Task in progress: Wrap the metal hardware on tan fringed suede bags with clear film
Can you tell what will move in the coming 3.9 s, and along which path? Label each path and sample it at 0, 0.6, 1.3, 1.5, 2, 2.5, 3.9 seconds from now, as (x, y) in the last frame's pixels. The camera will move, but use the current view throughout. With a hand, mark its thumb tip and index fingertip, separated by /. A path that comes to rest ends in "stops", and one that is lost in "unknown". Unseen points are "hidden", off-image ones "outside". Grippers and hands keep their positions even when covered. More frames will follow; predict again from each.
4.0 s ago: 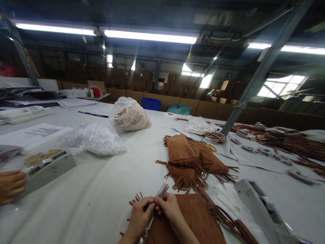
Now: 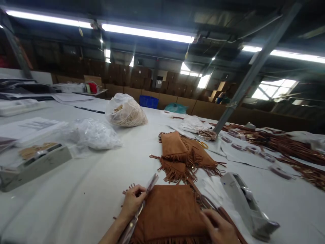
tan fringed suede bag with chain strap: (170, 213) (170, 206) (172, 205) (172, 203) (174, 203) (172, 196) (173, 206)
left hand: (146, 191)/(147, 193) (144, 190)/(139, 183) (144, 188)/(140, 184) (145, 186)/(141, 184) (146, 190)/(148, 189) (146, 189)/(145, 192) (147, 193)/(147, 189)

